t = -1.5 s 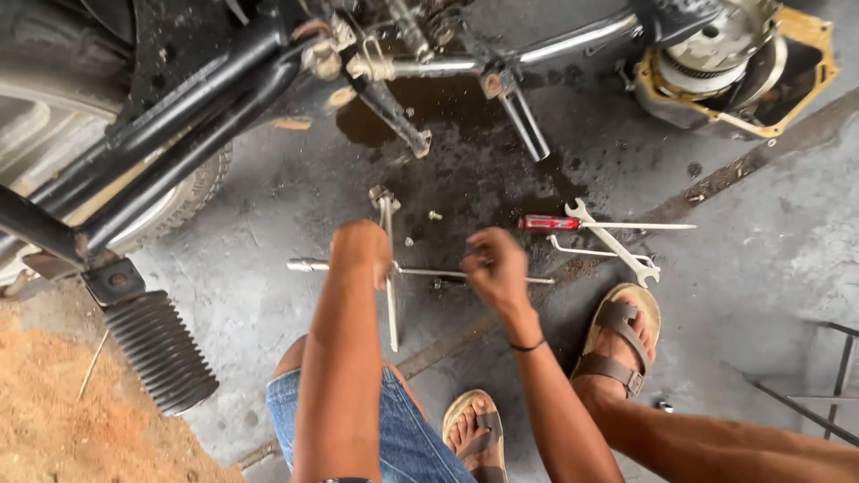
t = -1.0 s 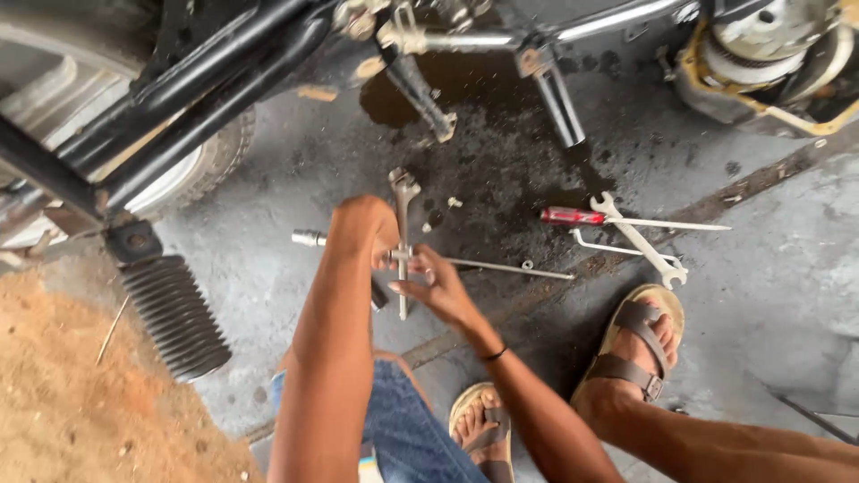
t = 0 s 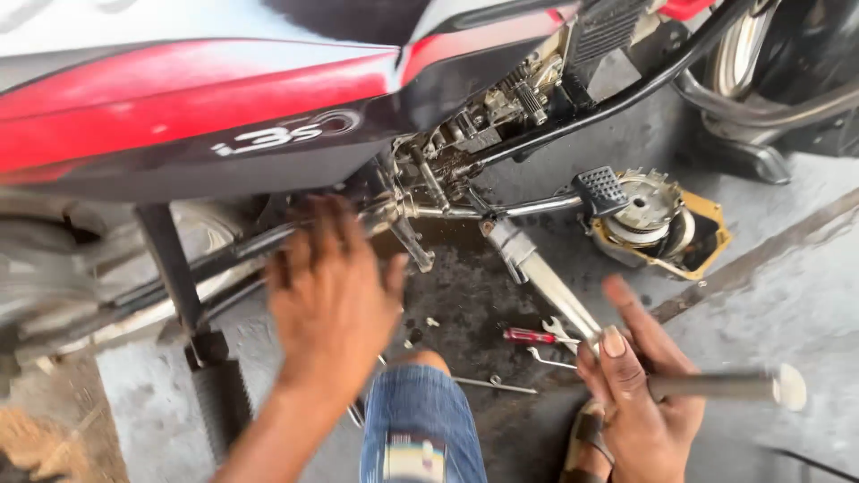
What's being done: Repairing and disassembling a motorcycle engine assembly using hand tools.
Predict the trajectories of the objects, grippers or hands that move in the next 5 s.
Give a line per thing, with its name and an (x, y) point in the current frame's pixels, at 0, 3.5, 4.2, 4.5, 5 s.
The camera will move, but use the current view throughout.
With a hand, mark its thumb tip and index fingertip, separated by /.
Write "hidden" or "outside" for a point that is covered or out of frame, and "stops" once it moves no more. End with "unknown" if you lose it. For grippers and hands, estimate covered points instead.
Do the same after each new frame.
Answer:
steel sliding T-handle socket wrench: (597, 342) (659, 426) (594, 419) (639, 454) (700, 341)
red-handled pliers: hidden outside (761, 452) (794, 464) (772, 412)
right hand: (605, 339)/(597, 306) (723, 457)/(699, 449) (761, 434)/(751, 441) (792, 436)/(788, 443) (782, 377)/(777, 380)

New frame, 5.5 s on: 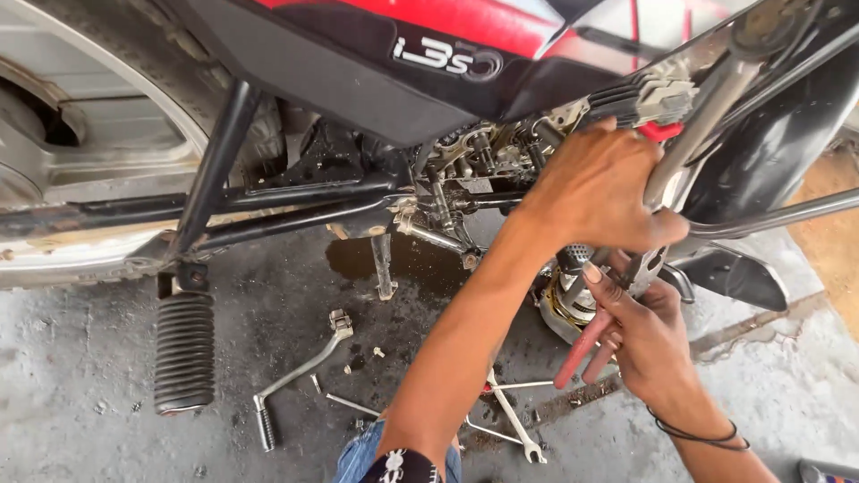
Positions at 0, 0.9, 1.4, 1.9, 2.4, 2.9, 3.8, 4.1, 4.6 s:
steel sliding T-handle socket wrench: (660, 188) (627, 229) (623, 211) (613, 202) (631, 208) (620, 210) (625, 209) (616, 214) (614, 213)
red-handled pliers: (611, 311) (559, 298) (583, 332) (605, 365) (606, 343) (646, 258) (618, 241) (657, 283) (558, 379)
left hand: (671, 222)/(635, 193) (623, 250)/(636, 184) (652, 231)/(576, 200) (672, 203)/(621, 220) (631, 141)/(605, 188) (615, 145)/(603, 184) (614, 151)/(608, 182) (598, 155)/(589, 190) (606, 145)/(600, 190)
right hand: (591, 275)/(583, 277) (547, 261)/(556, 243) (565, 231)/(549, 230) (595, 331)/(593, 333) (558, 364)/(569, 338) (608, 262)/(642, 253) (604, 258)/(629, 251) (629, 287)/(641, 266) (544, 397)/(553, 384)

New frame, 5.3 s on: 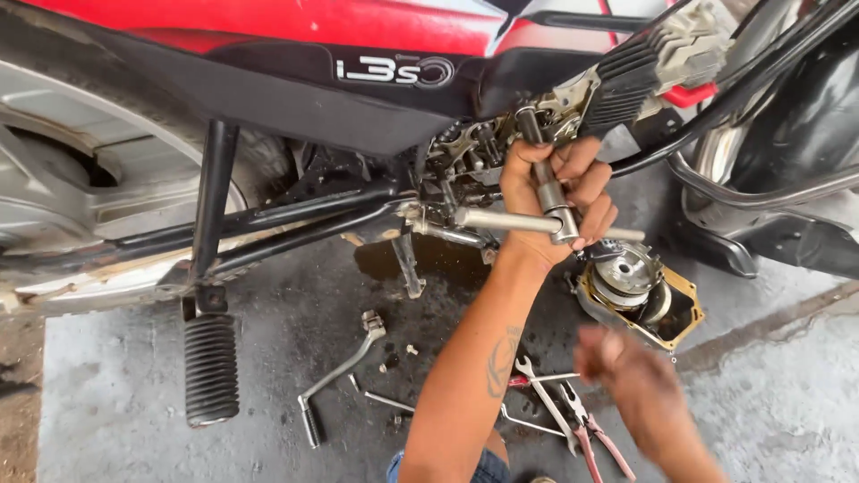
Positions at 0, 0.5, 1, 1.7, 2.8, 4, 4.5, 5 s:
steel sliding T-handle socket wrench: (558, 217) (592, 209) (588, 206) (601, 206) (573, 211) (562, 211) (566, 220) (583, 191)
red-handled pliers: (588, 427) (588, 427) (588, 427) (588, 427) (581, 426) (623, 294) (611, 436) (611, 436)
left hand: (543, 140)/(556, 182) (581, 133)/(616, 172) (551, 162)/(571, 175) (575, 162)/(584, 162) (556, 143)/(564, 157) (545, 134)/(554, 153) (546, 133)/(561, 153) (548, 128)/(570, 128)
right hand: (601, 347)/(580, 339) (589, 189)/(595, 175) (579, 206)/(565, 190) (595, 232)/(603, 230) (575, 436)/(585, 440) (608, 283)/(644, 279) (605, 418)/(627, 389) (548, 216)/(552, 191)

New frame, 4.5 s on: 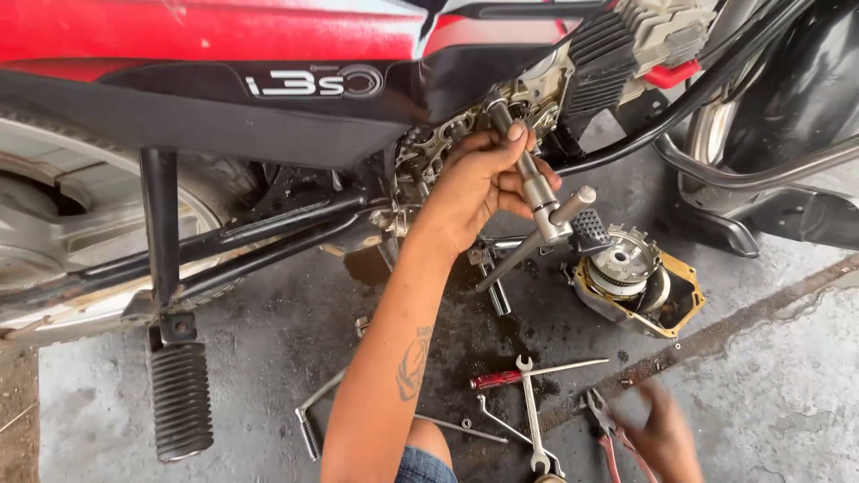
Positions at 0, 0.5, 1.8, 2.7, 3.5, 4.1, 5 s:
steel sliding T-handle socket wrench: (548, 219) (569, 185) (563, 189) (531, 201) (527, 235) (601, 312) (607, 387)
left hand: (518, 124)/(539, 144) (520, 119)/(547, 115) (494, 142)/(530, 148) (488, 129)/(506, 128) (499, 138)/(518, 150) (527, 223)/(528, 238) (491, 266)/(479, 249)
right hand: (609, 415)/(633, 383) (526, 216)/(531, 188) (543, 191)/(545, 196) (522, 208)/(504, 187) (565, 228)/(566, 237) (631, 329)/(605, 295) (587, 409)/(584, 400)

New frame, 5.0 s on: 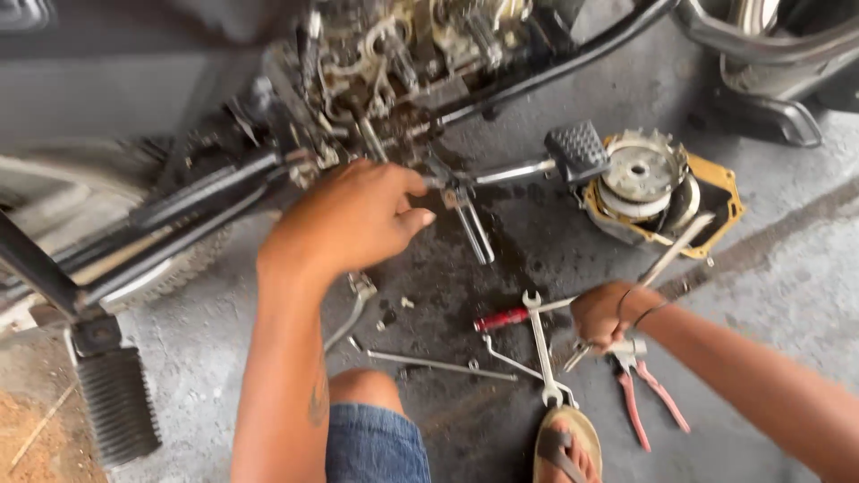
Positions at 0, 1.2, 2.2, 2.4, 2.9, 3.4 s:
steel sliding T-handle socket wrench: (615, 319) (554, 302) stops
left hand: (425, 218)/(416, 195) (158, 333)/(82, 325) (153, 321)/(73, 334) (156, 331)/(78, 329) (160, 348)/(95, 335) (173, 351)/(91, 331)
right hand: (591, 344)/(590, 333) (408, 200)/(414, 196) (460, 370)/(462, 363) (441, 355)/(455, 349) outside outside

